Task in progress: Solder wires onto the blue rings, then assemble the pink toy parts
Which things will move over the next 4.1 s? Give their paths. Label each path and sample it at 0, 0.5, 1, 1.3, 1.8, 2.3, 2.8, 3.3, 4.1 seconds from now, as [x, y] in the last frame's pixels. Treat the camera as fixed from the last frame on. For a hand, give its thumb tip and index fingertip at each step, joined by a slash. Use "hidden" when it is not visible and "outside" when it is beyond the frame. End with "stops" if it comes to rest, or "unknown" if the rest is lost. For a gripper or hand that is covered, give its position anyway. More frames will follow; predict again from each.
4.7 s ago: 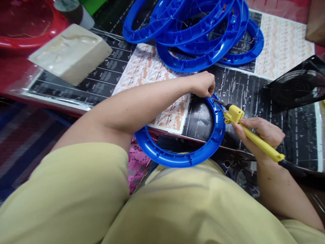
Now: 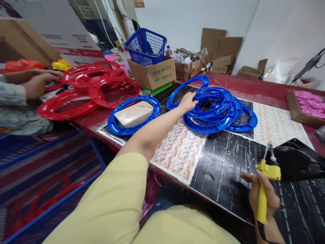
yellow soldering gun: [265, 182] [277, 187] [276, 199] [277, 198] [267, 201] [252, 199] [256, 178] [260, 194] [267, 231]
blue plastic ring: [188, 94] [177, 144] [194, 175] stops
left hand: [198, 103]/[198, 96] [183, 183]/[194, 168] [214, 172]/[216, 170] [215, 167]/[225, 173] [225, 186]/[220, 188] [225, 174]/[217, 180] [225, 168]/[225, 169] stops
right hand: [248, 180]/[254, 173] [253, 184]/[258, 184] [251, 197]/[257, 196] [250, 196]/[261, 194] [238, 198]/[251, 196] [228, 197]/[237, 194] [239, 183]/[242, 175] unknown

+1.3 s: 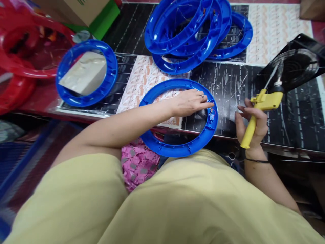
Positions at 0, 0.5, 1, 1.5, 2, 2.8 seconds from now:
yellow soldering gun: [259, 108] [249, 116] [235, 119] [241, 100] [242, 112] [246, 136]
left hand: [199, 105]/[211, 108] [210, 117]/[206, 121] [209, 107]/[203, 115] [210, 103]/[211, 104] stops
right hand: [234, 117]/[244, 111] [222, 123]/[234, 116] [214, 126]/[222, 119] [223, 111]/[226, 102] unknown

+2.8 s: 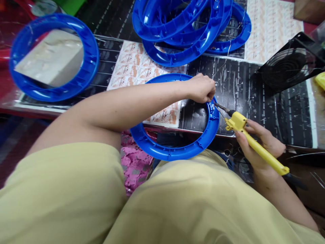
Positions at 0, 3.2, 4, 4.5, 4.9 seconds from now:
yellow soldering gun: [248, 136] [264, 133] [287, 124] [306, 116] [256, 113]
blue plastic ring: [175, 117] [173, 117] [174, 120] [180, 124] [181, 127]
left hand: [207, 100]/[208, 100] [205, 100]/[208, 100] [185, 91]/[203, 81] [198, 88]/[211, 80] [214, 50]/[226, 34]
right hand: [234, 132]/[246, 122] [249, 126]/[261, 116] unknown

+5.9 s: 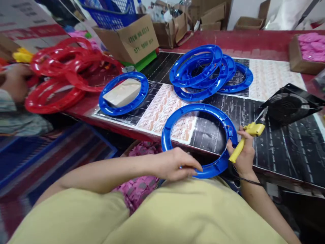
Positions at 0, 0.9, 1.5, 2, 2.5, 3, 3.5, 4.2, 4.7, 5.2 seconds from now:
yellow soldering gun: [246, 137] [245, 139] [249, 134] [251, 131] [247, 130] [247, 128] [248, 138] [248, 142] [248, 138] [295, 163]
blue plastic ring: [200, 140] [142, 93] [122, 87] stops
blue plastic ring: [196, 66] [196, 66] [196, 66] [196, 66] [184, 72] [172, 109] [185, 132] [197, 134] [199, 136] [197, 137]
left hand: [196, 172]/[202, 173] [138, 129]/[138, 123] [132, 103]/[127, 92] [123, 85]/[111, 67] [194, 83]/[192, 74] [182, 139]/[182, 123] [209, 159]/[209, 143] [228, 127]/[229, 128] stops
right hand: [228, 140]/[235, 133] [223, 135]/[240, 125] unknown

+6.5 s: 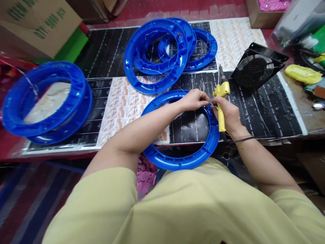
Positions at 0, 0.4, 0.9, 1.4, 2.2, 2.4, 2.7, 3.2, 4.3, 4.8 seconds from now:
yellow soldering gun: [221, 102] [219, 103] [225, 103] [260, 127] [243, 138] [243, 138] [241, 137] [246, 138] [249, 136] [241, 135]
right hand: [211, 105]/[209, 100] [212, 107]/[208, 101] [217, 107]/[215, 103] [243, 127]/[256, 104] [230, 134]/[239, 136] [230, 135]/[239, 136] [228, 135]/[237, 136] [231, 134]/[239, 136] [234, 131]/[243, 118] [228, 132]/[231, 123]

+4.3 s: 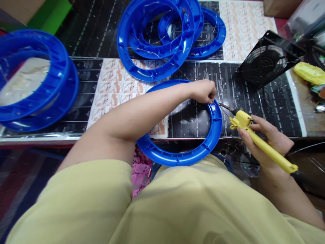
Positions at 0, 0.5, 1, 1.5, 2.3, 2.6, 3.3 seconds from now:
yellow soldering gun: [255, 136] [247, 135] [252, 134] [261, 134] [262, 132] stops
left hand: [209, 103]/[210, 104] [209, 103]/[211, 104] [208, 102]/[211, 104] [209, 103]/[211, 103] [208, 102]/[210, 103] [209, 102]/[210, 103] [180, 62]/[180, 57]
right hand: [238, 130]/[251, 116] [232, 131]/[238, 121] [235, 129]/[241, 118] [243, 127]/[253, 114] [245, 126]/[252, 114] [247, 125]/[258, 112] [244, 127]/[250, 112]

